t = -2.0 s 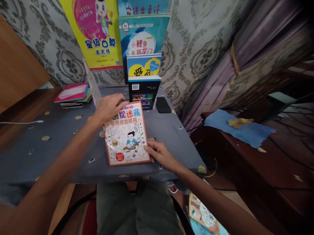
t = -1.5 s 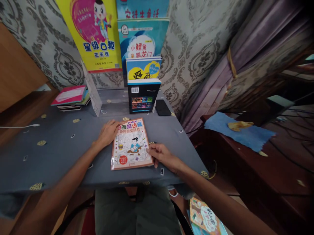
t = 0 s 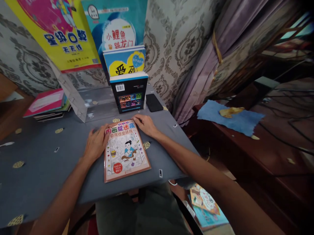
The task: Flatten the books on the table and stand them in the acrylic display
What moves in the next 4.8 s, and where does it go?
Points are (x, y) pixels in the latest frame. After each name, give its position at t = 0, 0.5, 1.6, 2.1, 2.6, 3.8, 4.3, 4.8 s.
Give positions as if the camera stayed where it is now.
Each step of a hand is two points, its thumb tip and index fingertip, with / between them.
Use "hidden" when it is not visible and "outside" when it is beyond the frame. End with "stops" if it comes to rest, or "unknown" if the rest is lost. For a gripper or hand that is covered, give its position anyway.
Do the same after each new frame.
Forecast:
orange-bordered picture puzzle book: (125, 148) (124, 147) (124, 147) (125, 148) (130, 141) (126, 136) (125, 136) (124, 139)
left hand: (109, 133)/(110, 126) (132, 149)/(139, 143) (115, 150)/(115, 140) (107, 134)/(107, 134) (114, 124)/(125, 124) unknown
right hand: (134, 118)/(131, 121) (133, 119)/(131, 121) (126, 140)/(125, 128) (126, 141)/(126, 130) (132, 132)/(133, 119) (135, 118)/(123, 122) (136, 120)/(124, 122) (135, 121)/(124, 125)

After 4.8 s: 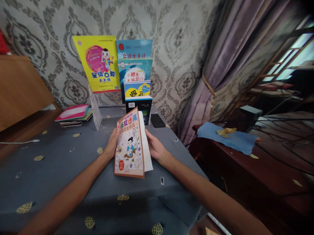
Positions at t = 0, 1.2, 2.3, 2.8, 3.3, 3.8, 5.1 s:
orange-bordered picture puzzle book: (132, 143) (124, 154) (114, 155) (117, 154) (118, 154) (116, 149) (116, 147)
left hand: (120, 127)/(124, 127) (124, 133)/(123, 130) (136, 148)/(135, 145) (137, 147)/(137, 144) (128, 159)/(134, 148) (116, 176)/(126, 160) (124, 171)/(127, 164)
right hand: (142, 129)/(133, 132) (142, 129)/(137, 134) (147, 135)/(143, 130) (148, 134)/(141, 129) (143, 142)/(141, 144) (133, 136)/(131, 133) (131, 170)/(131, 173)

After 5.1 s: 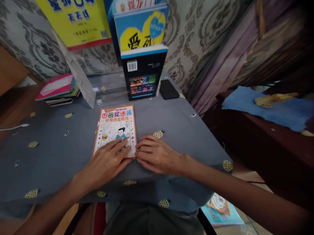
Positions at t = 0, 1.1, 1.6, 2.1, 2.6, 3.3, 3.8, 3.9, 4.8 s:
orange-bordered picture puzzle book: (115, 132) (123, 137) (116, 124) (110, 130) (106, 130) (92, 94) (63, 53) (58, 36) (71, 17)
right hand: (137, 159)/(136, 160) (128, 124)/(126, 115) (131, 100)/(126, 104) (126, 103)/(126, 114) (118, 103)/(120, 113) (107, 83)/(110, 91) (86, 37)/(84, 37) (80, 18)/(79, 21) unknown

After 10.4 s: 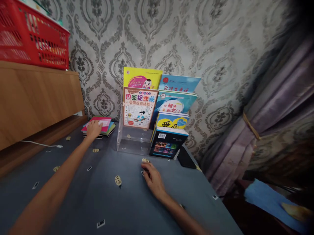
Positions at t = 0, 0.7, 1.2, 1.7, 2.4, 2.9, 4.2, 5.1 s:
pink book: (97, 125) (96, 126) (96, 131) (96, 145) (105, 176) (105, 174) (136, 201) (136, 199)
left hand: (102, 123)/(101, 122) (98, 134)/(103, 130) (98, 142)/(102, 137) (102, 157)/(104, 158) (124, 176)/(119, 167) (100, 154)/(99, 153) (118, 171)/(118, 169) (118, 169)/(118, 170)
right hand: (144, 172)/(140, 167) (144, 173)/(139, 170) (144, 173)/(138, 171) (144, 175)/(138, 172) (142, 176)/(136, 173) (139, 182)/(132, 178) (141, 179)/(137, 176) (141, 180)/(138, 177)

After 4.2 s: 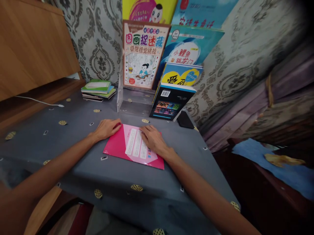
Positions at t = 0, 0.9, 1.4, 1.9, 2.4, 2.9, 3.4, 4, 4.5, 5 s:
pink book: (136, 146) (135, 144) (134, 144) (134, 145) (132, 148) (134, 146) (136, 146) (138, 145) (145, 144) (145, 145)
left hand: (120, 126)/(120, 125) (119, 124)/(120, 126) (120, 124)/(122, 125) (121, 125)/(123, 126) (122, 126)/(121, 128) (122, 127)/(120, 129) (123, 127)/(120, 129) (132, 160)/(134, 153) (127, 137)/(135, 137) (135, 132)/(139, 129)
right hand: (141, 133)/(138, 131) (141, 133)/(138, 132) (141, 133)/(140, 133) (130, 145)/(127, 137) (127, 144)/(126, 135) (132, 143)/(133, 130) (151, 141)/(152, 131) (152, 141)/(152, 131) (165, 161)/(161, 154) (137, 129)/(135, 122)

